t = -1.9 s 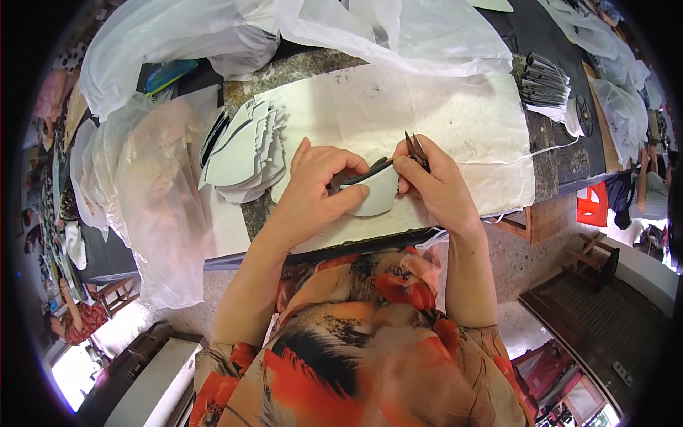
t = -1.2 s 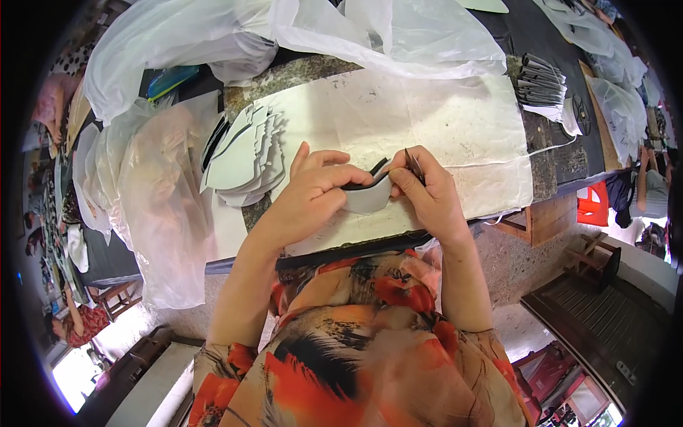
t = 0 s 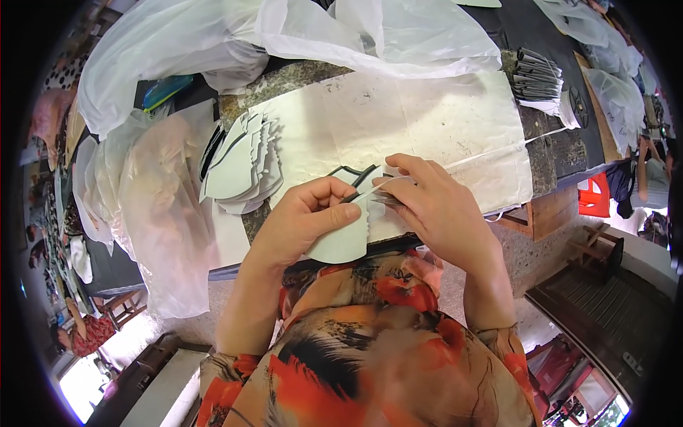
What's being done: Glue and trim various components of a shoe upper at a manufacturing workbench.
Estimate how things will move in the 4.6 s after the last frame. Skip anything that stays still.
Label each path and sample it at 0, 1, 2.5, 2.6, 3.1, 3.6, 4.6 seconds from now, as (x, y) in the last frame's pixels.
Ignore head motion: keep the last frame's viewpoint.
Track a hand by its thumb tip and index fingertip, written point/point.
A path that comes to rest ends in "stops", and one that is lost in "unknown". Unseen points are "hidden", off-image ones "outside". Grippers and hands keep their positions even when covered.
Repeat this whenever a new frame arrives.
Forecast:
black thread snips: (391, 200) hidden (418, 197) (417, 198) (433, 170) (399, 186) (404, 248)
grey shoe panel with black edging: (344, 232) (377, 230) (370, 231) (369, 232) (245, 212) (216, 150) (216, 150)
grey shoe panel with black edging: (376, 192) (376, 192) (376, 192) (376, 192) (376, 192) (373, 200) (367, 208)
thin white tape strip: (480, 155) (488, 156) (499, 154) (499, 154) (499, 161) (499, 161) (473, 179)
left hand: (355, 210)/(357, 202) (388, 203)/(389, 183) (382, 199)/(393, 184) (384, 200)/(395, 185) (235, 184)/(228, 149) (358, 227)/(360, 205) (355, 249)/(352, 243)
right hand: (397, 206)/(385, 184) (403, 178)/(397, 192) (420, 178)/(400, 209) (417, 177)/(398, 211) (405, 181)/(398, 174) (391, 198)/(382, 169) (370, 255)/(375, 249)

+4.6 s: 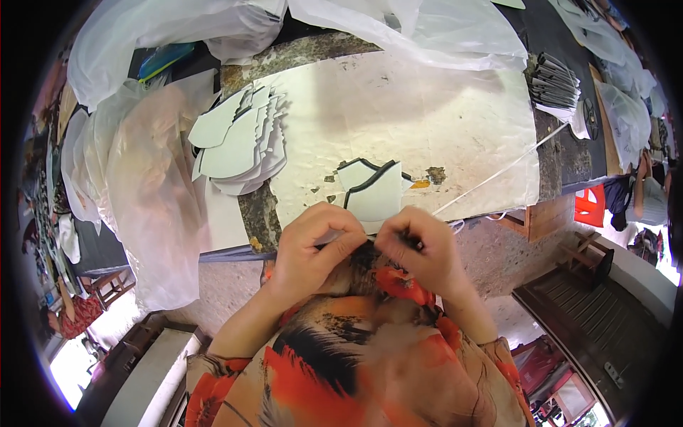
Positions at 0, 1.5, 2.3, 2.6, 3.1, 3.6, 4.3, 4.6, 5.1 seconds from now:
black thread snips: (411, 242) (389, 185) (395, 181) (396, 181) (398, 177) (405, 165) (406, 161) (410, 157) (435, 161)
grey shoe panel with black edging: (376, 196) (371, 210) (378, 209) (380, 209) (384, 206) (391, 201) stops
thin white tape strip: (491, 178) (492, 168) (491, 172) (491, 171) (494, 171) (502, 175) (505, 176) (507, 175) (516, 185)
left hand: (360, 239)/(356, 232) (357, 236)/(364, 221) (361, 230)/(368, 200) (367, 231)/(370, 196) (370, 228)/(371, 196) (375, 224)/(377, 191) (378, 221)/(383, 186) (381, 220)/(380, 177) (377, 219)/(377, 176)
right hand: (375, 247)/(381, 240) (379, 191)/(387, 187) (387, 186)/(395, 178) (388, 188)/(396, 178) (392, 183)/(399, 173) (399, 169)/(407, 160) (396, 165)/(407, 158) (401, 161)/(412, 155) (420, 162)/(428, 163)

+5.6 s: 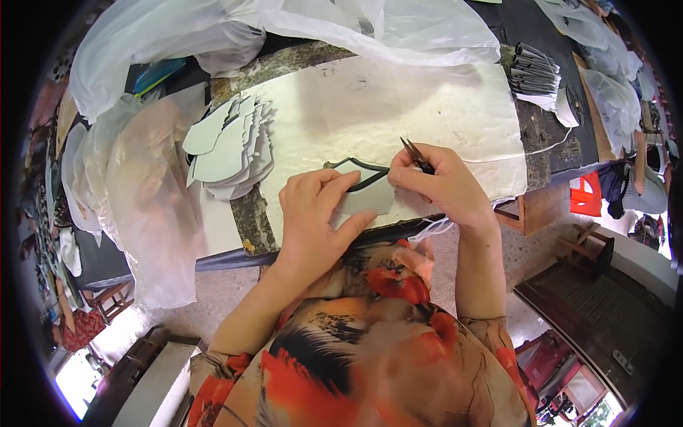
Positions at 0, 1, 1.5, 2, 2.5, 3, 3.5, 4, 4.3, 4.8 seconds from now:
black thread snips: (417, 157) (408, 164) (402, 162) (395, 160) (389, 158) (402, 185) (421, 163) (414, 190) (410, 207) (402, 235)
grey shoe panel with black edging: (369, 196) (344, 224) (331, 233) (353, 227) (350, 229) (348, 231) (214, 143) stops
grey shoe panel with black edging: (354, 171) (354, 171) (354, 171) (354, 171) (354, 171) (354, 171) (354, 171) (366, 211) (357, 213) (372, 201)
thin white tape strip: (502, 158) (492, 162) (479, 147) (489, 151) (491, 145) (475, 157) (497, 150) (484, 160) (484, 160) (479, 170)
left hand: (363, 217)/(353, 177) (365, 202)/(357, 203) (344, 203)/(350, 194) (357, 194)/(366, 181) (358, 196)/(363, 178) (353, 217)/(344, 210) (331, 189)/(327, 150) (366, 193)/(367, 184) (365, 185)/(367, 185) (346, 241)/(354, 215)
right hand: (392, 173)/(397, 178) (385, 182)/(381, 188) (379, 197)/(367, 181) (384, 161)/(376, 200) (389, 154)/(388, 187) (374, 193)/(371, 193) (401, 174)/(396, 159) (379, 221)/(367, 211) (377, 220)/(369, 207) (368, 233)/(370, 229)

